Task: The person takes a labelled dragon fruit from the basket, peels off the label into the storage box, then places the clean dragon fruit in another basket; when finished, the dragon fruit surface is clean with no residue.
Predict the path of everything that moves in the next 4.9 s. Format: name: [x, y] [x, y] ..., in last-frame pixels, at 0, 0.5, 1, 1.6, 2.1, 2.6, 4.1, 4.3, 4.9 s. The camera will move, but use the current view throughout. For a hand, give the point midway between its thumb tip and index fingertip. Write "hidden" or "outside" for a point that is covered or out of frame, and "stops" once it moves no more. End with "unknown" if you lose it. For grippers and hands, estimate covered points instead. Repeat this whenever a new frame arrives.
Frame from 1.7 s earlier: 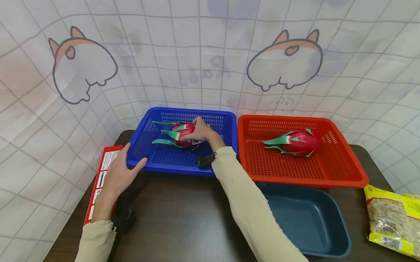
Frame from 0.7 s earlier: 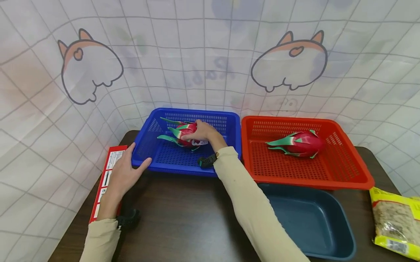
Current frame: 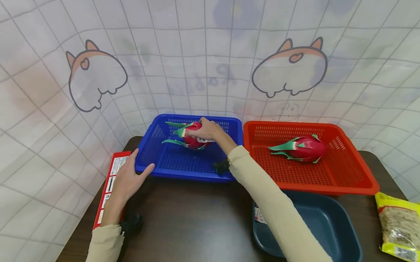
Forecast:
red dragon fruit with green tips: [194, 135] [195, 135] [205, 176] [210, 228] [209, 217] stops
white sticker label with red fruit picture: [204, 140] [210, 140] [226, 182] [229, 227] [224, 214] [221, 214] [222, 211] stops
left hand: [147, 155] [147, 155] [147, 154] [147, 155] [147, 154] [156, 154] [218, 207] stops
right hand: [193, 128] [196, 126] [204, 162] [207, 211] [206, 200] [205, 197] [219, 206] stops

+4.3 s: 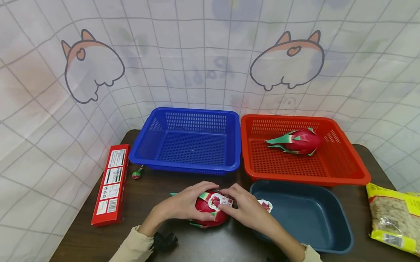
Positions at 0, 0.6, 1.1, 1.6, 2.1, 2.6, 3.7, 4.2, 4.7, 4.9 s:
white sticker label with red fruit picture: [220, 202] [220, 202] [218, 202] [219, 203] [220, 204] [234, 198] [291, 213] stops
right hand: [218, 197] [219, 198] [220, 196] [221, 194] [220, 194] [230, 188] [285, 206] [287, 209] [293, 211] [294, 209]

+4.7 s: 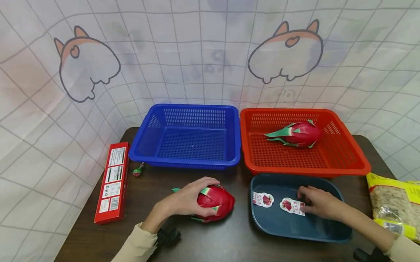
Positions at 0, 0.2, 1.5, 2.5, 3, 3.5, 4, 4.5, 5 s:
red dragon fruit with green tips: [212, 203] [212, 203] [212, 204] [212, 205] [212, 204] [213, 205] [214, 205] [214, 194] [214, 188]
left hand: [217, 194] [217, 194] [217, 196] [217, 197] [218, 197] [218, 199] [218, 195] [216, 188] [216, 185]
right hand: [294, 203] [295, 202] [353, 160] [349, 159] stops

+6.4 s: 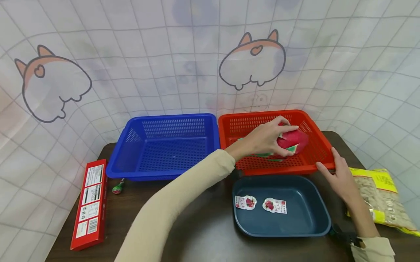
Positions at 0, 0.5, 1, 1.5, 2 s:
red dragon fruit with green tips: [288, 142] [296, 146] [296, 151] stops
left hand: [290, 141] [301, 144] [302, 150] [303, 153] [302, 154]

